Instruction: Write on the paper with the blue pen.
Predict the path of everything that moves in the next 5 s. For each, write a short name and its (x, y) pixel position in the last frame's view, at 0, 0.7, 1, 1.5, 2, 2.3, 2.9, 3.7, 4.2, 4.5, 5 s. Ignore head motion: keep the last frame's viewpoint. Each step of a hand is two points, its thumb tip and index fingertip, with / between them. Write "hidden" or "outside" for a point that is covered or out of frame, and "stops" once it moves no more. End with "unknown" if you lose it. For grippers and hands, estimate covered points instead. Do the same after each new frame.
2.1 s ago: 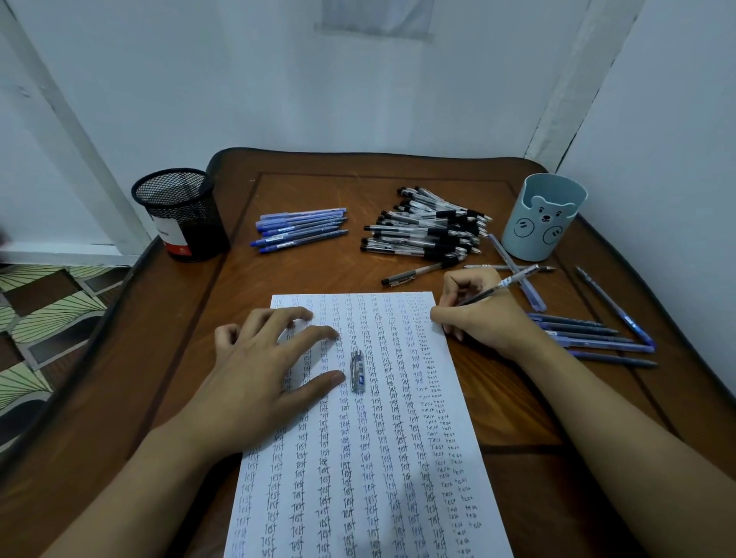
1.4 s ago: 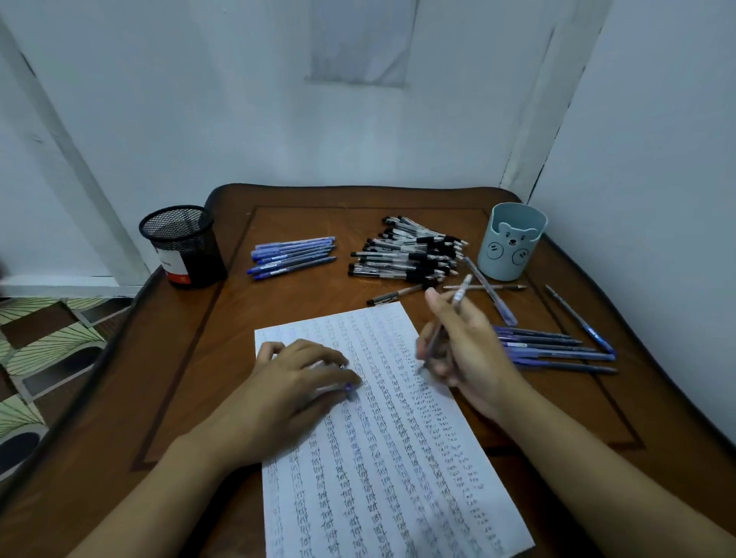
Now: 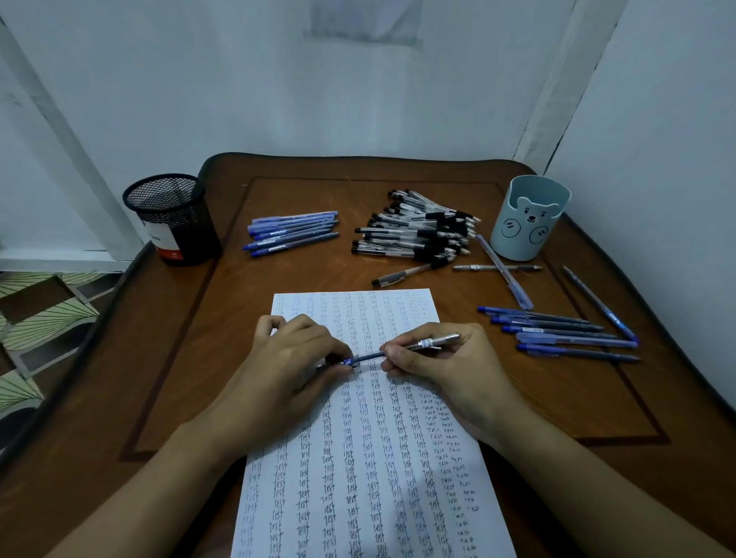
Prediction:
clear gel pen with blue grip: (400, 349) (398, 304) (359, 252) (294, 241) (306, 248) stops
clear pen cap: (339, 362) (348, 280) (323, 244) (268, 254) stops
pale blue ballpoint pen: (503, 269) (503, 269) (503, 269) (503, 269) (503, 269) (502, 263) (502, 250) (453, 276) (468, 266) (449, 252) (476, 306)
pale blue pen cap: (522, 298) (522, 298) (522, 298) (522, 298) (522, 298) hidden hidden (473, 339) hidden hidden hidden
left hand: (356, 367)/(351, 363) (328, 397)/(324, 324) (330, 391)/(332, 329) (332, 379)/(342, 326) (331, 378)/(340, 324) (332, 380)/(341, 328) (329, 375)/(339, 334) (321, 374)/(326, 327) (320, 374)/(327, 329) (320, 374)/(327, 329) (316, 377)/(333, 327)
right hand: (390, 358)/(386, 348) (414, 305)/(405, 321) (387, 252)/(375, 257) (319, 229)/(316, 228) (342, 236)/(343, 236) (438, 249)/(440, 247) (506, 267)/(510, 246) (456, 283)/(437, 287) (467, 272)/(452, 285) (452, 263)/(442, 268) (430, 301)/(446, 301)

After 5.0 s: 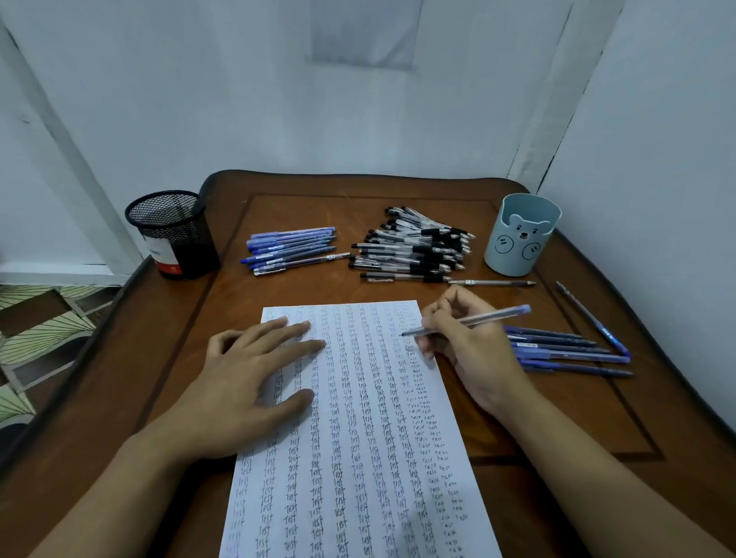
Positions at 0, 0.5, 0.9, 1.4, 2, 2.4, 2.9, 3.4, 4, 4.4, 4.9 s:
pale blue ballpoint pen: (469, 321) (457, 304) (465, 309) (463, 312) (462, 312) (462, 312) (461, 312) (498, 306) (532, 322) (529, 349) (571, 335)
left hand: (310, 392)/(328, 341) (307, 402)/(322, 355) (320, 397)/(321, 354) (322, 397)/(320, 352) (321, 396)/(321, 352) (321, 398)/(320, 353) (320, 399)/(321, 352) (320, 395)/(321, 351) (316, 380)/(320, 353) (322, 373)/(323, 360) (401, 349)/(402, 334)
right hand: (425, 316)/(441, 316) (416, 298)/(419, 320) (418, 330)/(429, 330) (417, 330)/(432, 334) (414, 332)/(430, 334) (415, 332)/(432, 332) (414, 328)/(434, 330) (434, 304)/(449, 316) (470, 320)/(476, 317) (474, 344)/(476, 327) (516, 299)/(499, 308)

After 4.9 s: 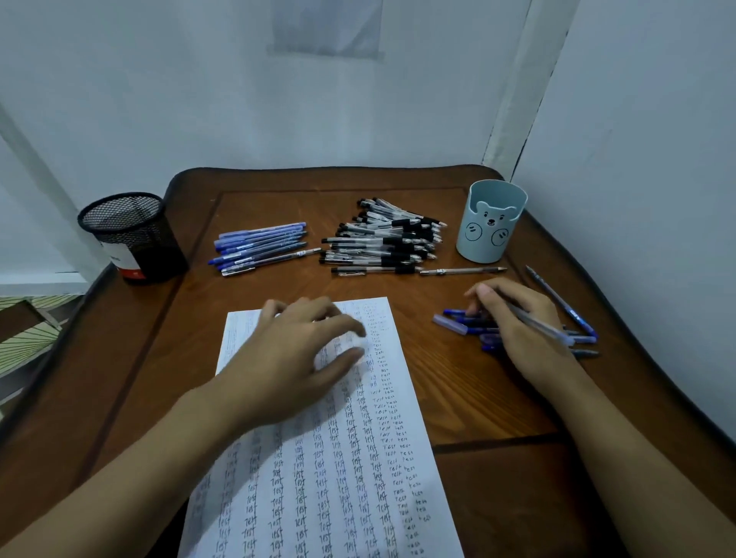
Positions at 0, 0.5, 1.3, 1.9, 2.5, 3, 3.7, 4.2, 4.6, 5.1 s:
sheet of paper with handwriting: (316, 428) (316, 428) (316, 428) (316, 428) (316, 428) (316, 428) (311, 400) (324, 405) (338, 411) (338, 411)
pale blue ballpoint pen: (530, 320) (523, 312) (397, 324) (391, 338) (375, 357) (360, 312) (270, 236) (287, 239) stops
pale blue pen cap: (450, 324) (455, 327) (318, 332) (307, 341) (319, 364) (310, 320) (241, 245) (260, 229) stops
blue retractable pen: (462, 313) (462, 313) (462, 313) (462, 313) (462, 313) (462, 313) (462, 313) (462, 313) (462, 313) (486, 315)
left hand: (365, 343)/(369, 328) (453, 327)/(458, 315) (320, 337)/(315, 326) (300, 354)/(296, 329) (319, 377)/(315, 360) (288, 336)/(287, 324) (302, 376)/(303, 338) (281, 352)/(299, 332) (287, 367)/(299, 344) (295, 377)/(305, 352)
right hand: (481, 287)/(465, 296) (483, 282)/(481, 282) (405, 318)/(382, 316) (399, 336)/(396, 337) (373, 358)/(370, 355) (371, 306)/(362, 307) (285, 228)/(280, 225) (319, 243)/(309, 237) (459, 273)/(451, 265) (476, 318)/(469, 307)

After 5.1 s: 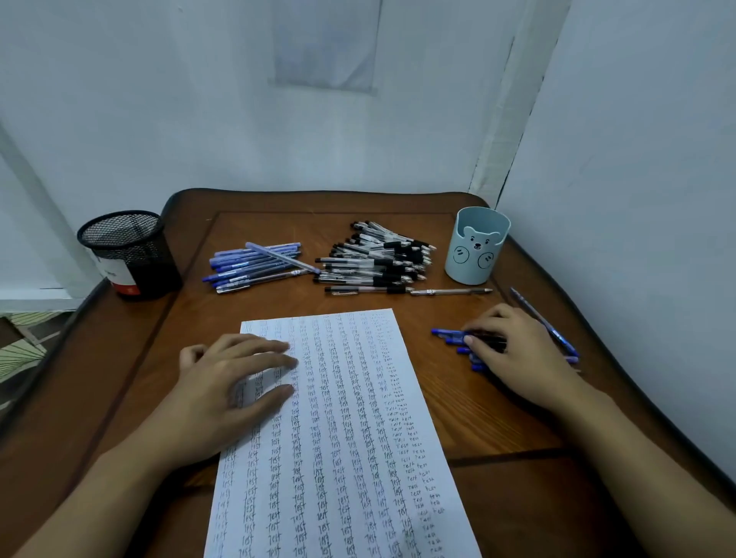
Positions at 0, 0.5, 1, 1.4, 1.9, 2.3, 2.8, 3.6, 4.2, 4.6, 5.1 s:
sheet of paper with handwriting: (331, 433) (331, 433) (331, 433) (325, 426) (313, 441) (312, 444) (312, 444) (312, 444) (312, 444) (312, 444) (326, 438)
clear gel pen with white label: (452, 291) (447, 292) (445, 297) (436, 287) (436, 317) (432, 327) (432, 328) (433, 326) (435, 323) (439, 323) (474, 301)
blue retractable pen: (474, 334) (479, 319) stops
left hand: (288, 393)/(299, 368) (290, 390)/(299, 367) (290, 394)/(296, 350) (281, 401)/(297, 351) (288, 406)/(298, 361) (287, 405)/(299, 360) (287, 407)/(299, 359) (288, 405)/(300, 359) (289, 406)/(299, 360) (289, 406)/(299, 360) (297, 395)/(310, 350)
right hand: (465, 337)/(458, 326) (450, 301)/(446, 286) (453, 296)/(446, 290) (424, 289)/(422, 284) (383, 343)/(388, 344) (382, 356)/(393, 350) (384, 358)/(398, 354) (386, 357)/(400, 353) (387, 355)/(403, 350) (388, 351)/(408, 347) (426, 280)/(427, 305)

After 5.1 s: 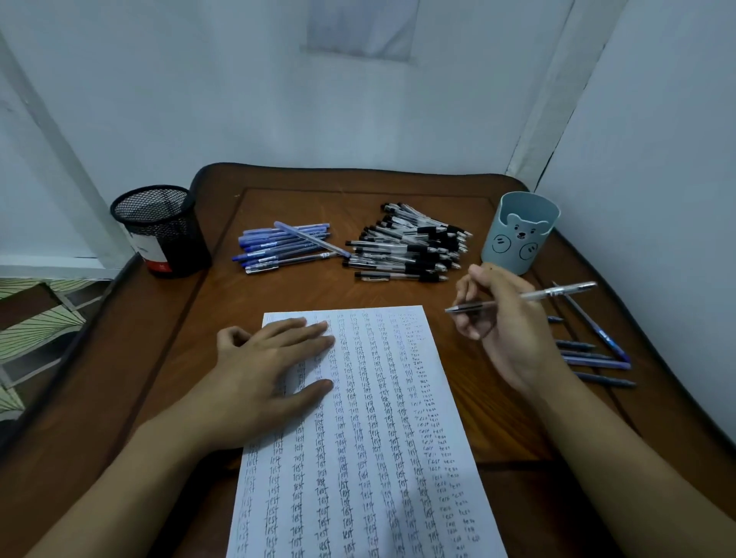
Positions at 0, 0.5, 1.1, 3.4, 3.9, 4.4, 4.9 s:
sheet of paper with handwriting: (357, 430) (408, 426) (427, 441) (397, 459) (433, 436) (405, 424) (345, 435)
clear gel pen with white label: (522, 298) (544, 295) (470, 301) hidden hidden hidden hidden
blue retractable pen: (552, 320) (552, 320) (552, 320) (552, 320) (512, 311) (481, 275) (457, 308)
left hand: (329, 385)/(341, 338) (388, 366)/(388, 321) (348, 354)/(351, 342) (274, 371)/(285, 367) (387, 386)/(394, 352) (362, 383)/(367, 350) (302, 406)/(319, 360)
right hand: (468, 271)/(469, 299) (516, 252)/(497, 288) (444, 275)/(462, 272) (347, 307)/(348, 316) (498, 307)/(493, 296) (474, 275)/(469, 269) (503, 260)/(471, 316)

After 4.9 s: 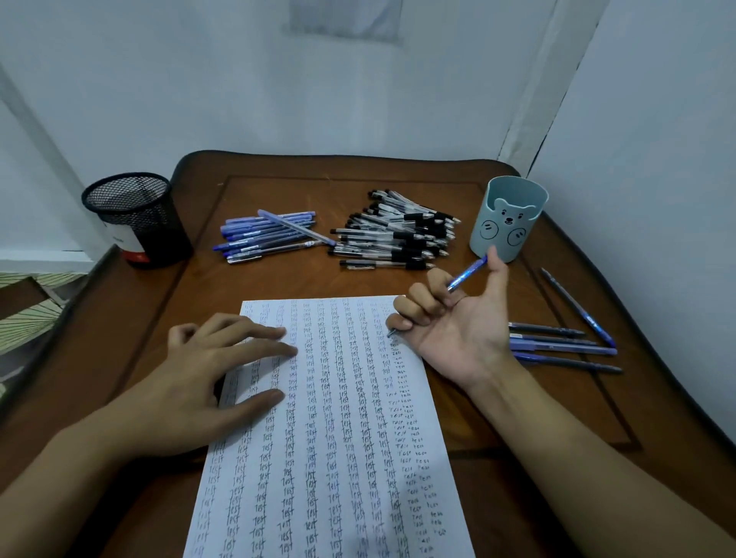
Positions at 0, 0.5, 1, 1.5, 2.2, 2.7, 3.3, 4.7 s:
blue retractable pen: (439, 296) (450, 297) (440, 298) (449, 309) (449, 313) (450, 312) (453, 313) (458, 279)
left hand: (280, 397)/(300, 351) (277, 398)/(298, 340) (276, 397)/(298, 350) (275, 382)/(297, 348) stops
right hand: (487, 247)/(454, 304) (513, 249)/(449, 278) (420, 271)/(401, 309) (400, 338)/(409, 332) (400, 340)/(416, 334) (402, 341)/(419, 335) (404, 336)/(424, 332) (452, 263)/(446, 267)

